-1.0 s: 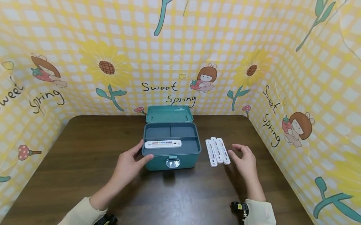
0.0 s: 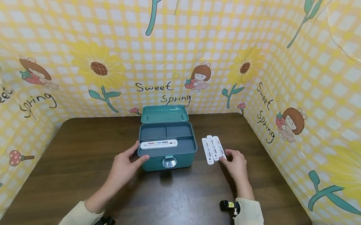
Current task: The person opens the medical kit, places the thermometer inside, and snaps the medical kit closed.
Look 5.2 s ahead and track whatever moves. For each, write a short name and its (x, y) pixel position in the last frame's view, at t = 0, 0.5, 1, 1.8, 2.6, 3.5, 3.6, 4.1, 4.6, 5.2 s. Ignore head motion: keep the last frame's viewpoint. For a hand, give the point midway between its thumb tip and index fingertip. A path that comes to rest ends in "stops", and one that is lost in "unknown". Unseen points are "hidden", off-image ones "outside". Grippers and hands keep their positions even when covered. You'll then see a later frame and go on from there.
white thermometer case: (219, 148) (220, 148) (221, 148) (223, 139) (221, 132) (220, 127) (219, 126) (211, 129) (197, 131) (187, 141)
right hand: (216, 153) (216, 156) (219, 156) (222, 149) (224, 142) (226, 132) (225, 132) (219, 131) (205, 130) (195, 136)

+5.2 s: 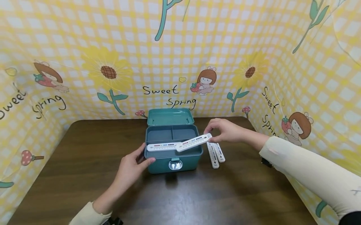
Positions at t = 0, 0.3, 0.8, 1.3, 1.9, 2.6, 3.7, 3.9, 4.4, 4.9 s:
white thermometer case: (194, 142) (190, 146) (186, 147) (180, 149) (174, 151) (168, 152) (165, 153) stops
right hand: (201, 138) (197, 141) (192, 143) (188, 145) (182, 147) (177, 150) (175, 152) (175, 152) (176, 151) (184, 140)

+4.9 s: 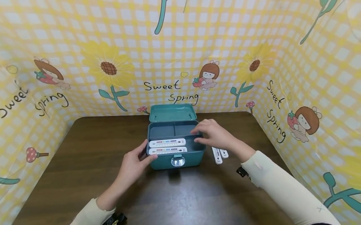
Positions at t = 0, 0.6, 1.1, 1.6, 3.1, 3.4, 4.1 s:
white thermometer case: (223, 152) (223, 152) (223, 152) (223, 152) (223, 146) (226, 144) (227, 138)
right hand: (187, 137) (207, 138) (218, 145) (220, 149) (221, 155) (224, 152) (227, 146)

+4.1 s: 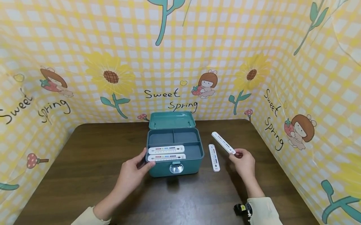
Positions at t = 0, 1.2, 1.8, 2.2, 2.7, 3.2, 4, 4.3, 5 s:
white thermometer case: (223, 143) (224, 138) (220, 138) (215, 139) (206, 141) (196, 144) (186, 143) (183, 144) (172, 145)
right hand: (226, 152) (230, 146) (228, 141) (223, 140) (215, 140) (205, 140) (195, 140) (192, 140) (182, 144)

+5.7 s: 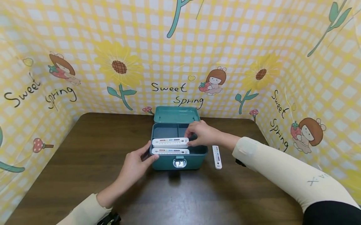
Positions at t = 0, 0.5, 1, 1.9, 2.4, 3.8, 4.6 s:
right hand: (181, 142) (180, 143) (181, 145) (189, 138) (208, 140) (210, 161) (215, 165)

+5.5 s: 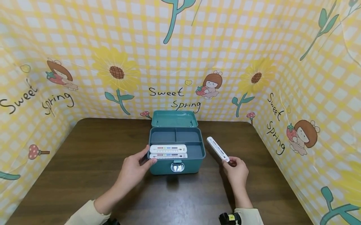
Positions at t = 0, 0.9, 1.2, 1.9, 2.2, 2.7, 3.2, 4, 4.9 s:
white thermometer case: (218, 149) (224, 144) (226, 142) (227, 138) (226, 139) (224, 140) (219, 142) (208, 148) (201, 152)
right hand: (219, 159) (226, 153) (229, 151) (232, 147) (231, 147) (230, 144) (226, 145) (216, 147) (209, 149)

